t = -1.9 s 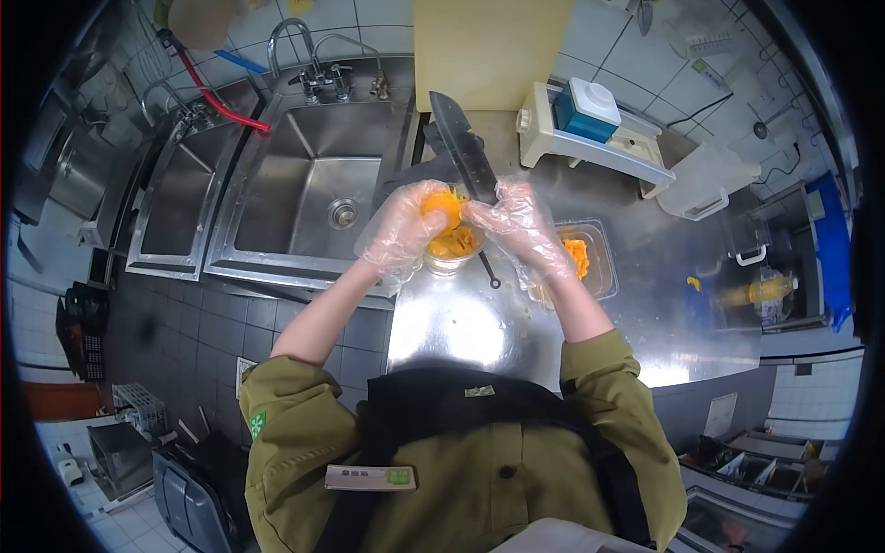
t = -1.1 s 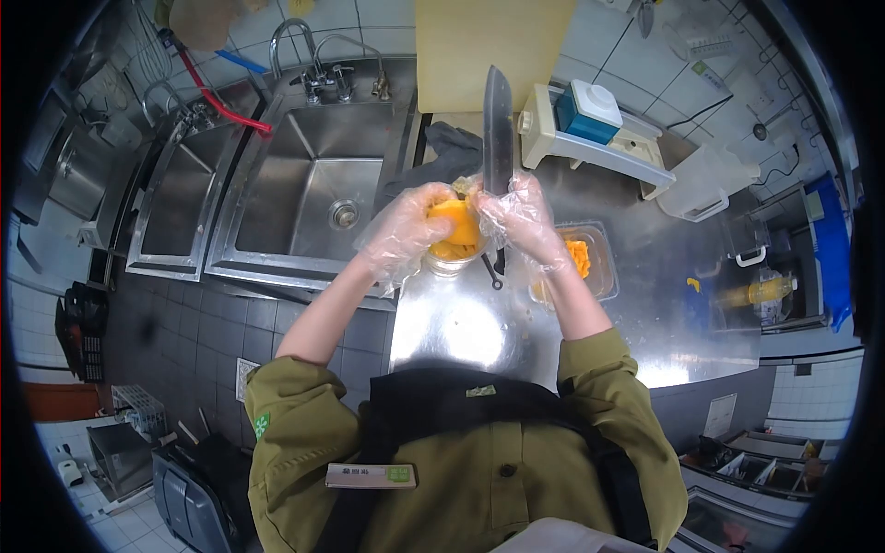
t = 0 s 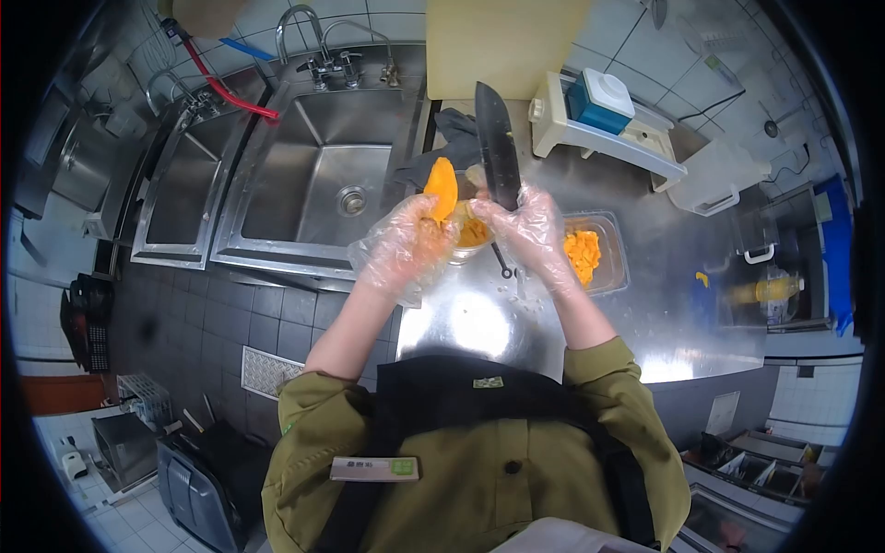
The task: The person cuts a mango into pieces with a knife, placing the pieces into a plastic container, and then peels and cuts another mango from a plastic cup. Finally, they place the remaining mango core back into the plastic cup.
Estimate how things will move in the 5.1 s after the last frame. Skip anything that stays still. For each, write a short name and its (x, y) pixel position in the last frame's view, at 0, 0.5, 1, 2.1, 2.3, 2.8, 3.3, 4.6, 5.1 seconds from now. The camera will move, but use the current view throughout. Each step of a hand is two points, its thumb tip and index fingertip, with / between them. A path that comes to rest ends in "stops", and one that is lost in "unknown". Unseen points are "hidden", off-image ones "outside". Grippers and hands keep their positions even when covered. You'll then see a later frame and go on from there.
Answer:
kitchen knife with black handle: (499, 155) (516, 142) (467, 158) (593, 247) (603, 247) (606, 247) (604, 254) (600, 253) (597, 247)
flat peeled mango core: (440, 191) (444, 201) (419, 214) (574, 258) (577, 256) (587, 259) (586, 267) (580, 257) (581, 261)
left hand: (433, 198)/(448, 194) (437, 207)/(438, 192) (407, 213)/(426, 203) (572, 245)/(584, 248) (574, 254)/(581, 251) (585, 257)/(587, 247) (589, 280)/(592, 276) (586, 248)/(587, 242) (579, 252)/(582, 243)
right hand: (477, 208)/(488, 184) (492, 191)/(500, 188) (480, 197)/(483, 175) (610, 291)/(618, 262) (616, 292)/(621, 262) stops

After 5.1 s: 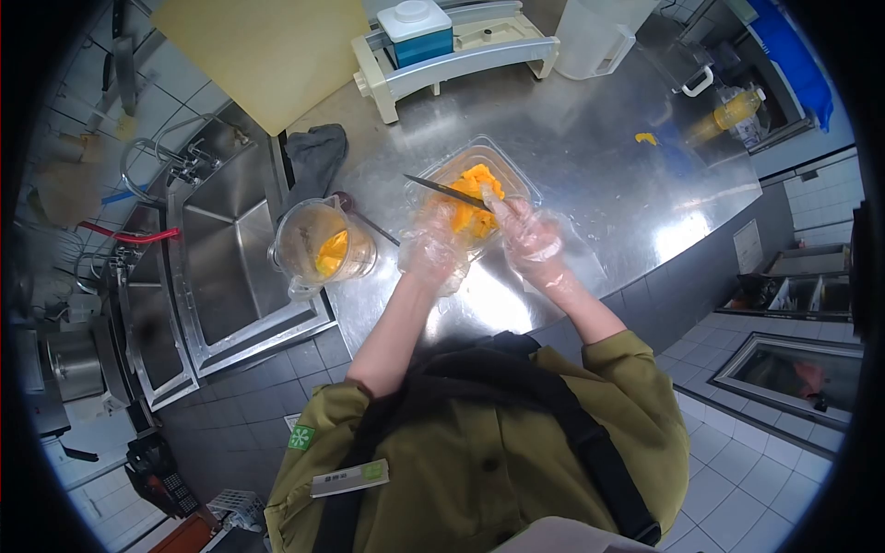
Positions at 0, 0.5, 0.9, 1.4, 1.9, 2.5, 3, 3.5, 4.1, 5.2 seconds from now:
kitchen knife with black handle: (458, 195) (448, 198) (459, 191) (471, 183) (516, 185) (495, 162) (507, 161) (509, 163) (477, 176) (325, 190)
flat peeled mango core: (459, 213) (464, 220) (457, 203) (456, 214) (422, 191) hidden hidden hidden hidden hidden
clear plastic measuring cup: (324, 243) (324, 243) (324, 243) (324, 243) (324, 243) (324, 243) (327, 264) (324, 265) (315, 263) (316, 287)
left hand: (449, 208)/(452, 193) (461, 208)/(462, 192) (468, 218)/(467, 199) (472, 221)/(477, 199) (402, 211)/(408, 189) (337, 246)/(334, 248) (333, 279)/(331, 272) (323, 287)/(319, 282) (336, 253)/(329, 259) (345, 278)/(348, 282)
right hand: (508, 221)/(493, 191) (506, 223)/(480, 193) (507, 229)/(494, 192) (510, 217)/(496, 191) (531, 206)/(532, 211) (509, 181)/(507, 184) (519, 187)/(515, 190) (518, 187)/(516, 189) (488, 198)/(479, 198) (348, 239)/(350, 223)

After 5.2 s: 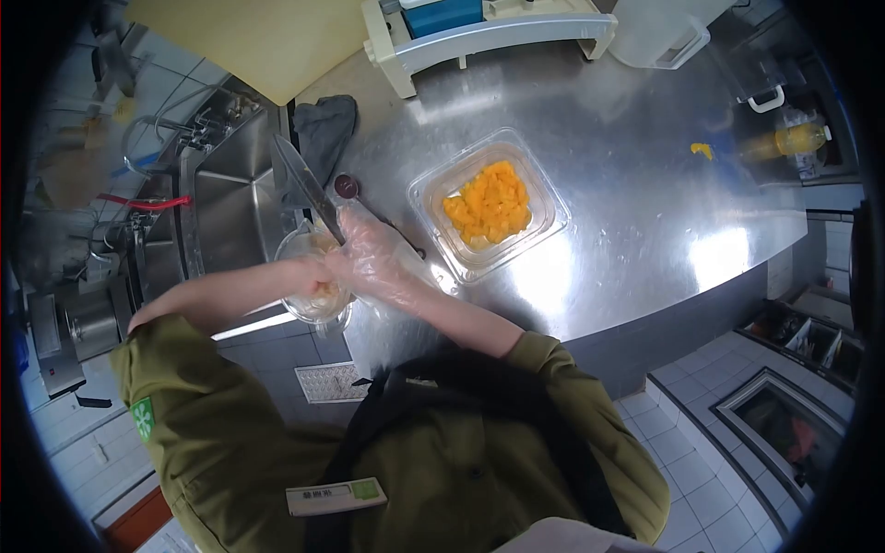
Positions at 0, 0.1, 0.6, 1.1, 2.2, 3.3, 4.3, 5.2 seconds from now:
kitchen knife with black handle: (312, 194) (315, 193) (286, 213) (315, 218) (255, 255) (276, 307) (255, 223) (268, 299)
yellow-red mango: hidden (319, 251) (290, 272) (275, 266) (279, 293) (245, 282) (262, 285) (243, 303)
clear plastic measuring cup: (317, 275) (315, 274) (312, 296) stops
left hand: (347, 268)/(351, 270) (345, 274)/(345, 260) (295, 287)/(288, 251) (271, 269)/(282, 242) (298, 318)/(277, 262) (207, 264)/(241, 244) (250, 300)/(262, 261) (243, 317)/(235, 277)
right hand: (336, 251)/(341, 231) (338, 249)/(343, 228) (310, 265)/(307, 241) (334, 265)/(334, 244) (309, 290)/(284, 269) (291, 309)/(307, 316) (286, 258)/(291, 249) (308, 312)/(280, 293)

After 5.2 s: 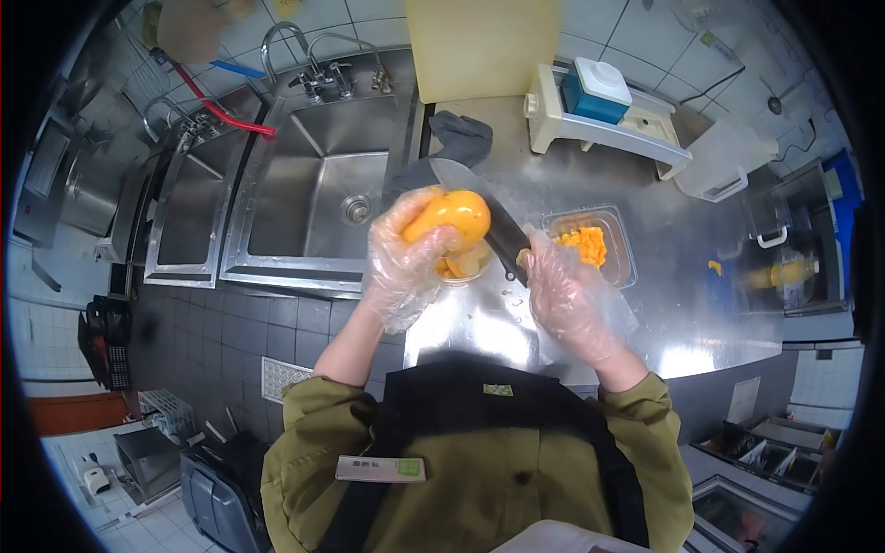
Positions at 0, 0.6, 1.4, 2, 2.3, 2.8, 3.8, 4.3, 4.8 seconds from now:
kitchen knife with black handle: (495, 225) (456, 226) (457, 238) (511, 222) (478, 193) (465, 261) (477, 237) (456, 290) (433, 208)
yellow-red mango: (451, 220) (444, 190) (450, 218) (464, 217) (408, 227) (471, 215) (484, 264) (464, 267) (457, 219)
left hand: (456, 229)/(445, 196) (445, 185)/(448, 179) (434, 179)/(474, 177) (474, 198)/(474, 166) (370, 179)/(417, 166) (447, 220)/(464, 205) (469, 229)/(493, 204) (487, 318)/(526, 247) (431, 195)/(465, 184)
right hand: (529, 251)/(528, 223) (482, 257)/(485, 233) (488, 243)/(490, 256) (484, 230)/(484, 206) (482, 242)/(490, 221) (539, 272)/(517, 254) (550, 267)/(534, 237) (538, 279)/(511, 265) (510, 231)/(488, 201)

